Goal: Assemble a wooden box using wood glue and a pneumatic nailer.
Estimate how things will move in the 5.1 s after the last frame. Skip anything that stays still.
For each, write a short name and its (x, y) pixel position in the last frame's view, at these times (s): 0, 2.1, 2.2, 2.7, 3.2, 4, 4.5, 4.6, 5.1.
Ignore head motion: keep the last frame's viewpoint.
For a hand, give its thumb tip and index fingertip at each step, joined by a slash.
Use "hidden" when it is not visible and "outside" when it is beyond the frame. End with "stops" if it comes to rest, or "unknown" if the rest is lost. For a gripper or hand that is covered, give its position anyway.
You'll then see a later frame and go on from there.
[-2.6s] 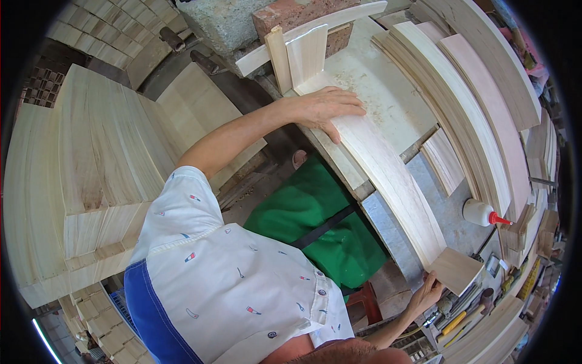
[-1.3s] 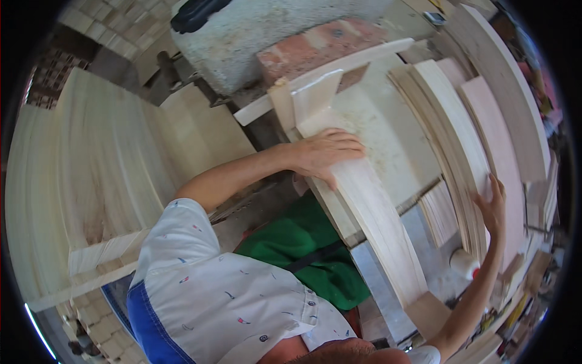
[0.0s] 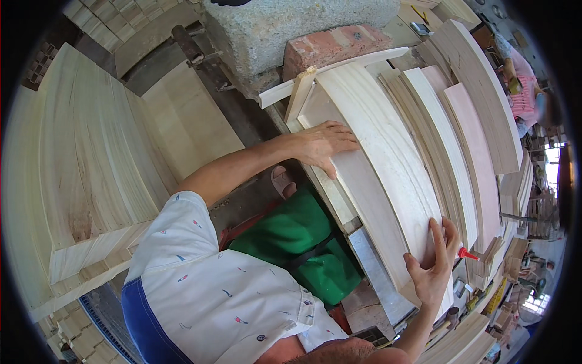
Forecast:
long pale wooden board with grain stripes: (396, 159) (402, 217) (409, 196) (396, 168) (389, 179) (381, 175) (381, 174) (383, 173) (388, 165)
olive-yellow pneumatic nailer: hidden hidden hidden (525, 191) (379, 60) (385, 60) (387, 58) (394, 56) (403, 54)
left hand: (331, 178)/(357, 146) (334, 116)/(338, 123) (368, 134)/(371, 145) (367, 138)/(369, 148) (365, 142)/(367, 150) (364, 143)/(368, 152) (364, 140)/(365, 149) (365, 138)/(364, 149) (365, 138)/(361, 155)
right hand: (410, 261)/(433, 223) (433, 300)/(432, 294) (430, 316)/(436, 315) (523, 222)/(521, 213) (388, 80)/(398, 85) (388, 73)/(400, 89) (392, 70)/(404, 85) (394, 68)/(406, 84) (407, 61)/(417, 73)

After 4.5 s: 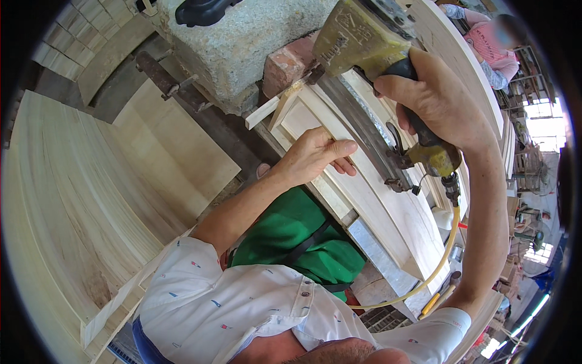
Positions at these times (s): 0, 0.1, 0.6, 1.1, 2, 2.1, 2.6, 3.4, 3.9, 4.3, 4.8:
long pale wooden board with grain stripes: (376, 178) (378, 176) (383, 170) (388, 178) (425, 227) (426, 226) (437, 243) (434, 237) (430, 229) (418, 215) (410, 202)
olive-yellow pneumatic nailer: (377, 68) (385, 67) (391, 60) (447, 91) (431, 316) (427, 312) (418, 305) (417, 305) (422, 312) (443, 319) (456, 314)
left hand: (355, 145)/(355, 151) (356, 143)/(355, 151) (356, 144)/(352, 157) (359, 145)/(357, 156) (415, 283)/(451, 272) (416, 282)/(450, 266) (425, 276)/(451, 261) (425, 275)/(447, 260) (426, 274)/(447, 258) (426, 269)/(447, 256) (425, 273)/(445, 262)
right hand: (385, 83)/(394, 93) (387, 82)/(397, 92) (397, 69)/(405, 78) (451, 103)/(452, 103) (427, 320)/(425, 320) (421, 316)/(419, 316) (413, 310)/(412, 307) (410, 309)/(410, 308) (417, 315)/(415, 314) (436, 325)/(436, 324) (449, 324)/(450, 320)

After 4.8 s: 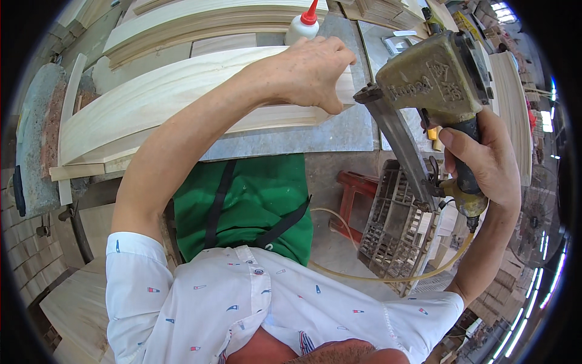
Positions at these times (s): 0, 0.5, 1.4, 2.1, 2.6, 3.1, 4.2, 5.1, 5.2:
long pale wooden board with grain stripes: (177, 86) (181, 82) (228, 90) (211, 93) (215, 94) (226, 106) (171, 89) stops
olive-yellow pneumatic nailer: (438, 105) (434, 105) (394, 128) (384, 125) (388, 128) (394, 130) (425, 57) (434, 77) (438, 79)
left hand: (331, 101)/(348, 61) (335, 102)/(349, 62) (329, 59)/(323, 54) (330, 66)/(316, 63) (331, 68)/(319, 66) (341, 69)/(329, 68) (347, 74)/(334, 63) stops
right hand: (442, 132)/(443, 123) (438, 134)/(442, 124) (399, 144)/(407, 145) (389, 144)/(393, 134) (391, 144)/(398, 143) (393, 146)/(397, 143) (437, 81)/(440, 77) (444, 109)/(448, 102) (445, 110)/(449, 103)

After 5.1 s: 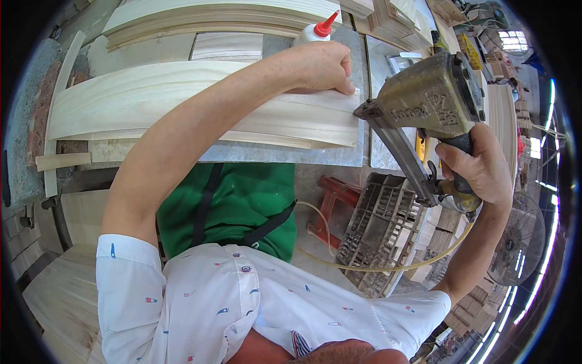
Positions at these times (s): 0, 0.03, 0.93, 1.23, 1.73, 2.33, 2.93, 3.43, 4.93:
long pale wooden board with grain stripes: (173, 91) (175, 90) (203, 90) stops
olive-yellow pneumatic nailer: (435, 114) (438, 116) (444, 115) (425, 99) (436, 127) (377, 210) (371, 222) (396, 202) (385, 182)
left hand: (350, 93)/(339, 79) (352, 93)/(340, 79) (346, 89)/(348, 77) (334, 90)/(353, 80) (306, 216)/(332, 192) (310, 232)/(318, 179) (297, 237)/(312, 187) (258, 239)/(282, 208) (395, 70)/(395, 65)
right hand: (438, 146)/(443, 138) (439, 147)/(444, 139) (448, 136)/(450, 134) (422, 104)/(430, 109) (431, 134)/(429, 138) (372, 227)/(365, 211) (359, 233)/(358, 222) (387, 210)/(386, 198) (372, 195)/(369, 182)

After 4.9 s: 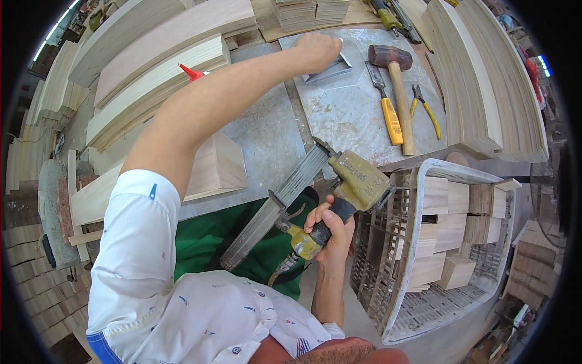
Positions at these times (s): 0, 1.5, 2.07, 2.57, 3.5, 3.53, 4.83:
long pale wooden board with grain stripes: (102, 193) (102, 193) (102, 193) (102, 193) (102, 193) (102, 193) (114, 194)
olive-yellow pneumatic nailer: (346, 189) (348, 232) (344, 225) (349, 221) (348, 228) (347, 228) (317, 202)
left hand: (327, 53)/(326, 47) (303, 194)/(307, 182) (306, 178)/(305, 169) (326, 193)/(318, 187) (214, 266)/(218, 252) (211, 265)/(215, 251) (224, 171)/(234, 119)
right hand: (327, 211)/(328, 195) (325, 244)/(332, 225) (325, 241)/(332, 221) (347, 236)/(341, 222) (346, 244)/(341, 228) (343, 244)/(339, 228) (308, 218)/(308, 205)

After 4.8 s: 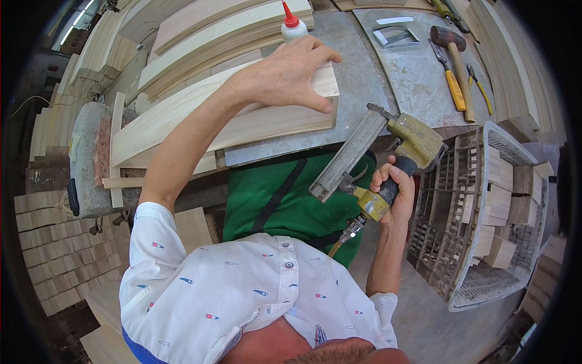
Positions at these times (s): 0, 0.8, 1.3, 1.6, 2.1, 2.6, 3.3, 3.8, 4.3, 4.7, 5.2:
long pale wooden board with grain stripes: (195, 102) (190, 105) (204, 124) (200, 130) (220, 130) (230, 110) (247, 142) (248, 151) (252, 142) stops
long pale wooden board: (236, 133) (236, 133) hidden hidden hidden (246, 141) hidden hidden hidden hidden hidden
olive-yellow pneumatic nailer: (402, 153) (399, 149) (393, 151) (395, 153) (393, 150) (398, 148) (417, 148) (470, 95) (442, 86) (444, 85) (439, 82)
left hand: (322, 105)/(334, 59) (330, 97)/(329, 43) (314, 59)/(312, 58) (311, 58)/(310, 59) (317, 67)/(315, 65) (244, 129)/(243, 73) (235, 143)/(244, 93) (236, 138)/(240, 97) stops
right hand: (395, 167)/(391, 157) (391, 169)/(387, 158) (386, 170)/(382, 161) (385, 170)/(380, 161) (390, 165)/(384, 159) (398, 159)/(395, 159) (409, 160)/(411, 163) (470, 135)/(475, 115) (461, 138)/(461, 85) (463, 135)/(461, 88) (463, 137)/(456, 77)

